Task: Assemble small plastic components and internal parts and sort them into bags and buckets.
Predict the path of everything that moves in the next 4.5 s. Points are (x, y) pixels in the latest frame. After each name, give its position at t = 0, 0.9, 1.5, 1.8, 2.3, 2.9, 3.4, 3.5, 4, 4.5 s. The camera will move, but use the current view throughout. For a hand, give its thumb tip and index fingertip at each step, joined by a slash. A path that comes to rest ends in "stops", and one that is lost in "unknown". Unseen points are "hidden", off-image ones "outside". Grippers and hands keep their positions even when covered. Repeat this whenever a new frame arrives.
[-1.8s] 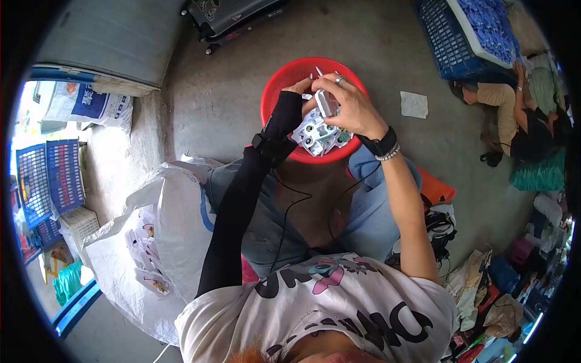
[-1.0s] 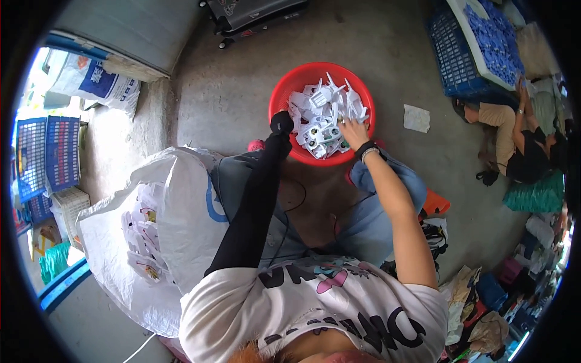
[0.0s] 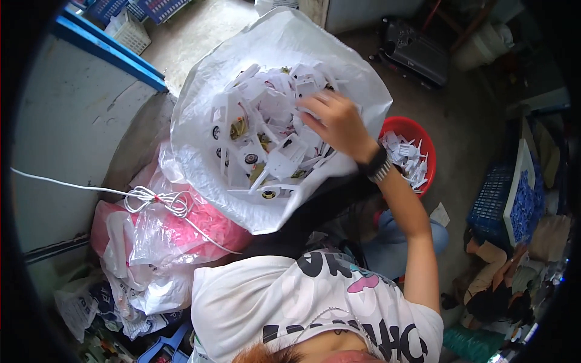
white toy walkie-talkie front shell with speaker: (221, 123) (221, 123) (221, 123) (222, 118) (273, 86) (476, 160) (451, 125) (447, 124) (437, 125) (437, 126)
white toy walkie-talkie back shell: hidden hidden hidden hidden (305, 99) (471, 177) (466, 161) (462, 160) (461, 152) (454, 154)
left hand: (318, 102)/(318, 106) (314, 122)/(325, 124) (296, 118)/(316, 119) (286, 117)/(309, 117) (311, 112)/(338, 115) (450, 128)/(461, 149) (449, 140)/(452, 134) (444, 134)/(448, 133) (443, 148)/(439, 131) (439, 148)/(438, 126)
right hand: (305, 115)/(306, 109) (410, 196)/(412, 195) (288, 115)/(300, 117) (221, 115)/(250, 86) (290, 77)/(298, 64) (489, 161)/(482, 152) (472, 165)/(473, 160) (468, 163)/(469, 160) (452, 156)/(455, 152) (444, 157)/(448, 157)

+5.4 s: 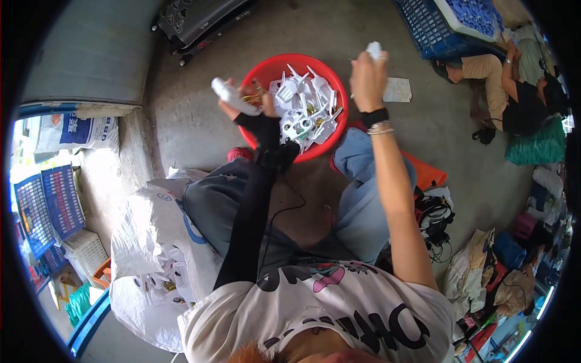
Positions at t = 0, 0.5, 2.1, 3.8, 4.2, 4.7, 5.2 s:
white toy walkie-talkie front shell with speaker: (234, 97) (300, 133) hidden (297, 144) stops
white toy walkie-talkie back shell: (373, 54) (340, 69) (279, 64) (275, 70) (261, 71) (263, 80) (263, 74)
left hand: (272, 91)/(239, 79) (295, 122)/(285, 104) (244, 82)/(250, 80) (278, 84)/(275, 82) (257, 82)/(259, 83) (267, 88)/(264, 86) (268, 86)/(266, 86)
right hand: (357, 63)/(363, 64) (327, 84)/(335, 81) (264, 87)/(251, 85) (283, 84)/(285, 81) (281, 77)/(282, 74) (272, 89)/(274, 87) (274, 88)/(275, 85)

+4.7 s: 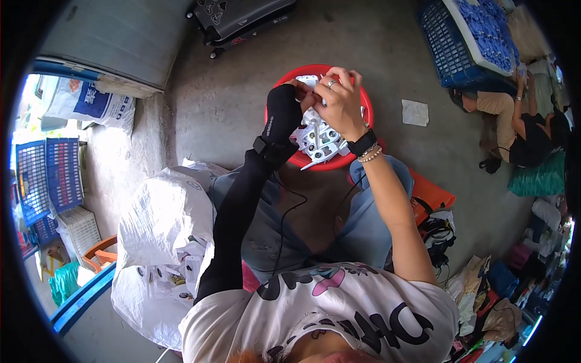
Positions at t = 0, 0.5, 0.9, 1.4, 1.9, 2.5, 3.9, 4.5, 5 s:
white toy walkie-talkie back shell: (309, 86) (310, 80) (307, 80) (315, 78) (309, 78) (312, 82) (282, 76) (283, 83) (328, 136)
left hand: (311, 95)/(308, 92) (312, 93)/(309, 93) (306, 96)/(300, 92) (310, 89)/(302, 87) (305, 87)/(303, 89) (304, 84)/(303, 83) (294, 89)/(272, 66) (298, 92)/(276, 79) (325, 130)/(312, 115)
right hand: (317, 96)/(320, 95) (320, 96)/(322, 93) (314, 94)/(314, 86) (325, 82)/(326, 81) (329, 79)/(332, 69) (319, 86)/(314, 81) (340, 113)/(337, 111) (322, 104)/(317, 95) (344, 91)/(343, 85)

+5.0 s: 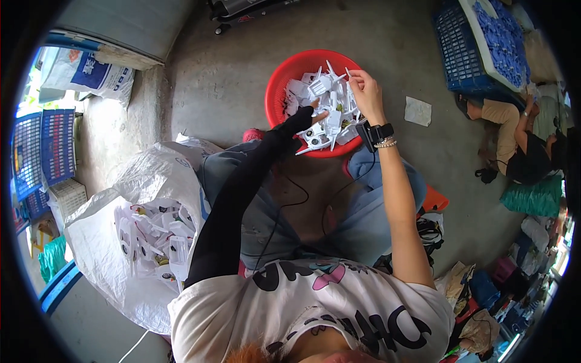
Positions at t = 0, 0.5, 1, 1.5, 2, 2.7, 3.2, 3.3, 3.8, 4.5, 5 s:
red plastic basket: (319, 103) (353, 103) (308, 90) (249, 65) (217, 94) stops
left hand: (331, 119)/(319, 101) (338, 113)/(337, 88) (325, 127)/(324, 99) (322, 120)/(319, 87) (317, 117)/(315, 101) (305, 115)/(306, 106) (294, 93)/(294, 89) (280, 88)/(279, 81) (164, 192)/(143, 182) (210, 231)/(189, 218) (206, 169)/(196, 156)
right hand: (356, 82)/(355, 76) (367, 143)/(376, 145) (341, 127)/(360, 118) (293, 83)/(308, 68) (278, 106)/(282, 87) (316, 215)/(305, 206) (302, 199)/(294, 194) (299, 192)/(291, 188) (262, 160)/(255, 160) (382, 118)/(367, 99) (307, 202)/(304, 199)

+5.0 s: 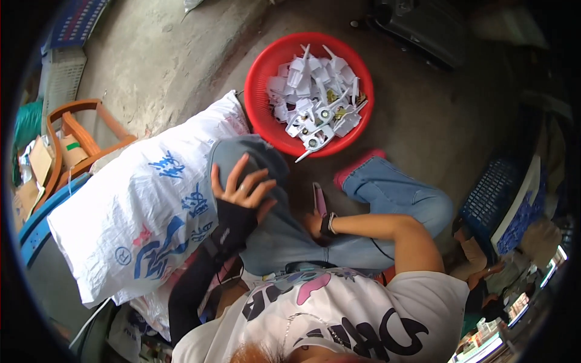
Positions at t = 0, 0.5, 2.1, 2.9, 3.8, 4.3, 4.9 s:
white woven sack of parts: (145, 209) (145, 209) (147, 200) (146, 200) (136, 197) stops
white toy walkie-talkie front shell with speaker: hidden hidden hidden (90, 247) (114, 261) (130, 277) (99, 282)
white toy walkie-talkie back shell: hidden hidden hidden (98, 245) (135, 265) (174, 274) (138, 286)
small green and yellow circuit board: hidden hidden hidden hidden hidden (140, 271) (112, 279)
left hand: (268, 200)/(267, 184) (261, 122)/(262, 106) (160, 265)/(145, 258) (150, 271)/(143, 274) (122, 263)/(120, 248) (130, 275)/(124, 256) (105, 288)/(97, 272)
right hand: (310, 236)/(307, 230) (302, 183)/(299, 179) (146, 217)/(123, 215) (90, 241)/(85, 235) (120, 280)/(117, 272) (168, 264)/(150, 255) (121, 274)/(112, 269)

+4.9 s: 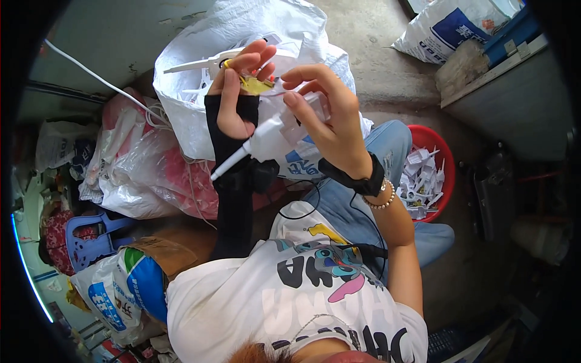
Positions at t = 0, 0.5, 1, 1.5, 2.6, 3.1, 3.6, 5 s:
white toy walkie-talkie front shell with speaker: (231, 62) (418, 137) (440, 204) (459, 213) (436, 183) (436, 185) (429, 176) hidden
white toy walkie-talkie back shell: (281, 130) (417, 223) (445, 252) (445, 262) (421, 233) (433, 241) (443, 247) (436, 198)
small green and yellow circuit board: (253, 84) (396, 169) (454, 218) (463, 231) (434, 192) (435, 193) (426, 177) hidden
left hand: (222, 74)/(254, 58) (433, 185)/(443, 172) (447, 211)/(448, 202) (456, 226)/(462, 207) (437, 200)/(439, 183) (438, 200)/(444, 184) (429, 186)/(436, 171) (435, 206)/(439, 197)
right hand: (290, 100)/(293, 84) (410, 202)/(419, 188) (459, 228)/(460, 229) (469, 237)/(466, 234) (441, 205)/(441, 207) (441, 205)/(442, 210) (470, 232)/(466, 231) (447, 228)/(453, 221)

